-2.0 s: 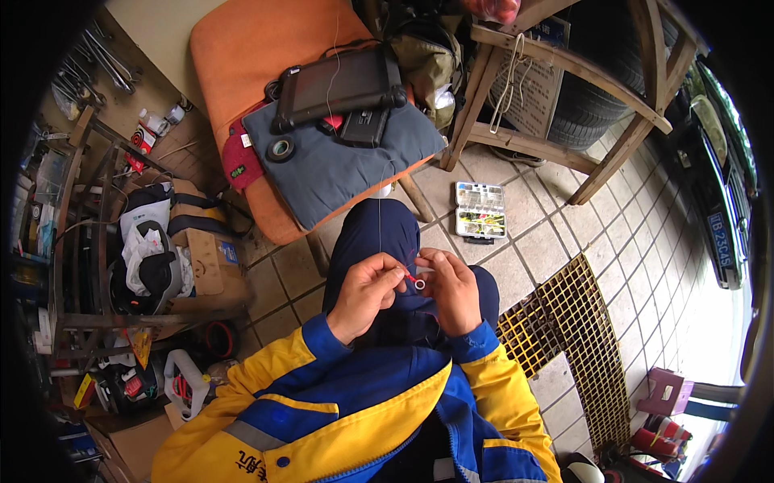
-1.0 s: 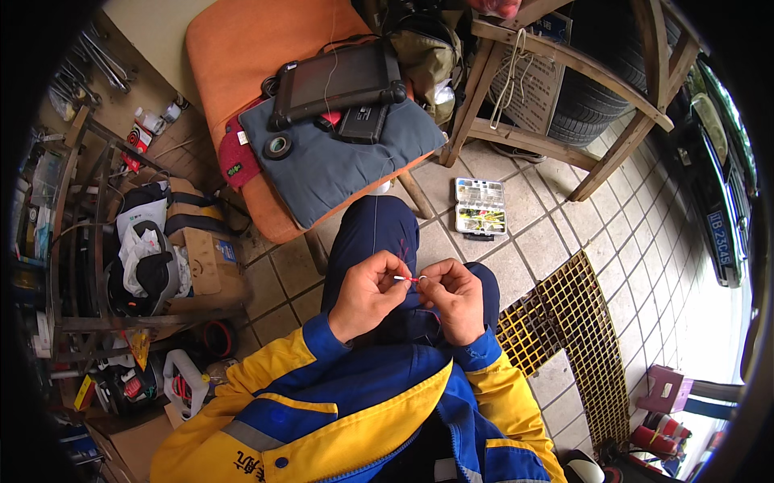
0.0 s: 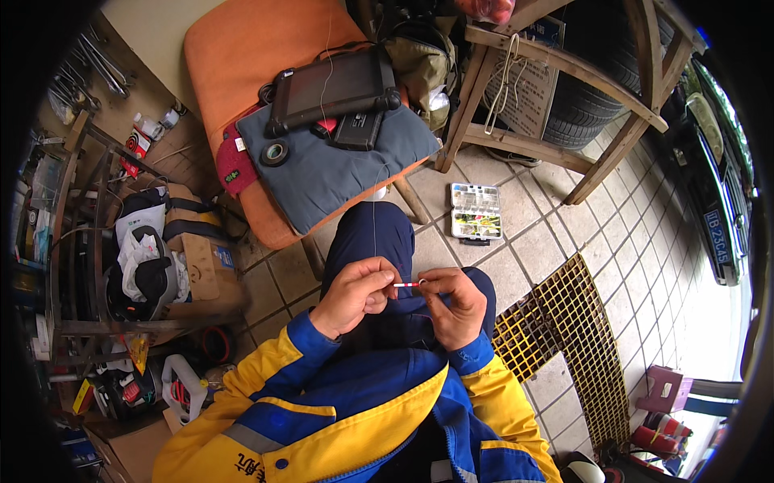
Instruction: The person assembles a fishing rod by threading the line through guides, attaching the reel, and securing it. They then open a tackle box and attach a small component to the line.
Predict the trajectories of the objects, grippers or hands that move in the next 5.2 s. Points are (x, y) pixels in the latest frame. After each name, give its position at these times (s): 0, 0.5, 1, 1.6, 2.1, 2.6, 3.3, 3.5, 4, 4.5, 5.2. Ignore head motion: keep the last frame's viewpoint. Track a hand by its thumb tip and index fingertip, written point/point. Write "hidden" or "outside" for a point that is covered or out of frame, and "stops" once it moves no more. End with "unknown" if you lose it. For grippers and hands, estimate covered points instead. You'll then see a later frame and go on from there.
small red and white tackle piece with ring: (409, 285) (390, 263) (375, 232) (355, 190) (384, 221) (394, 230) (388, 226) (396, 231) (372, 216) (412, 245) (407, 249)
thin fishing line: (374, 229) (381, 234) (379, 231) (378, 227) (368, 191) (375, 201) (374, 199) (376, 203) (368, 193) (379, 212) (378, 214)
left hand: (388, 272)/(393, 282) (387, 265)/(386, 269) (365, 208)/(373, 216) (348, 196)/(355, 202) (378, 228)/(382, 235) (387, 233)/(390, 241) (384, 234)/(386, 240) (391, 237)/(393, 245) (370, 223)/(377, 227) (408, 253)/(413, 248) (392, 239)/(408, 238)
right hand: (425, 290)/(427, 287) (411, 279)/(414, 253) (394, 263)/(386, 270) (406, 293)/(399, 302) (392, 266)/(390, 257) (392, 275)/(391, 274) (394, 279)/(395, 274) (397, 274)/(399, 264) (408, 274)/(407, 276) (424, 252)/(425, 252) (429, 273)/(430, 277)

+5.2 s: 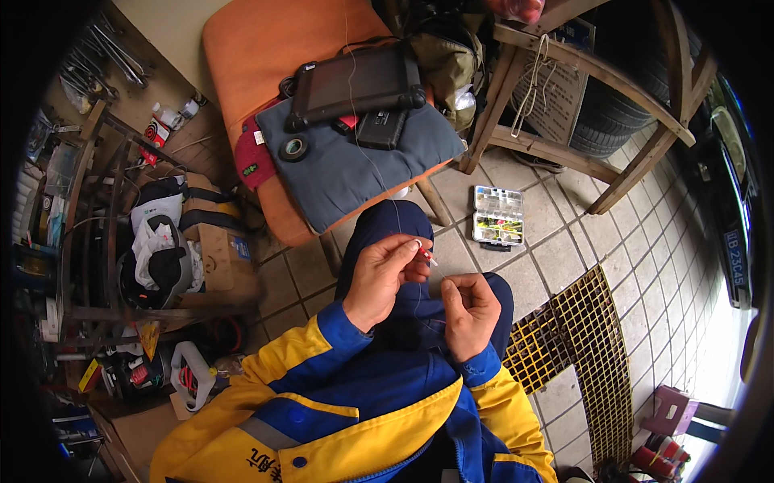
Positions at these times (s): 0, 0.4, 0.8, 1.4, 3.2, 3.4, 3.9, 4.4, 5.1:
small red and white tackle piece with ring: (426, 255) (426, 256) (426, 257) (426, 258) (437, 264) (438, 264) (438, 266) (437, 269) (428, 267)
left hand: (411, 244)/(427, 244) (411, 242)/(424, 244) (413, 243)/(426, 246) (414, 244)/(426, 246) (426, 252)/(439, 252) (425, 251)/(438, 251) (436, 272)/(438, 265) (438, 280)/(442, 267) (415, 250)/(420, 254)

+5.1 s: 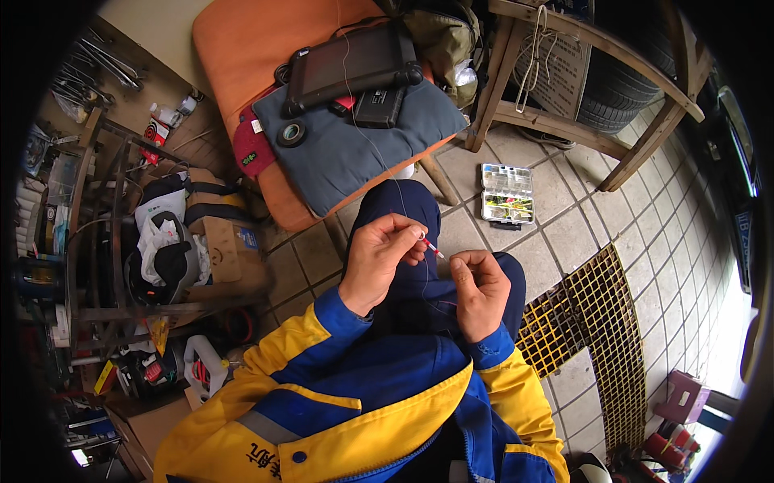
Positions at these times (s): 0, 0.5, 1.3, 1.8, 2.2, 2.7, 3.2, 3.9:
small red and white tackle piece with ring: (431, 246) (433, 247) (441, 254) (438, 251) (434, 247) (387, 207) (330, 146) (331, 147)
left hand: (418, 229)/(424, 233) (421, 230)/(425, 233) (433, 241)/(434, 243) (430, 237)/(432, 241) (425, 234)/(427, 236) (369, 198)/(373, 197) (326, 150)/(315, 136) (417, 257)/(415, 254)
right hand: (454, 261)/(455, 261) (444, 268)/(449, 254) (446, 263)/(449, 258) (448, 262)/(451, 259) (450, 262)/(452, 261) (451, 263)/(451, 262) (444, 262)/(442, 258) (428, 270)/(429, 266)

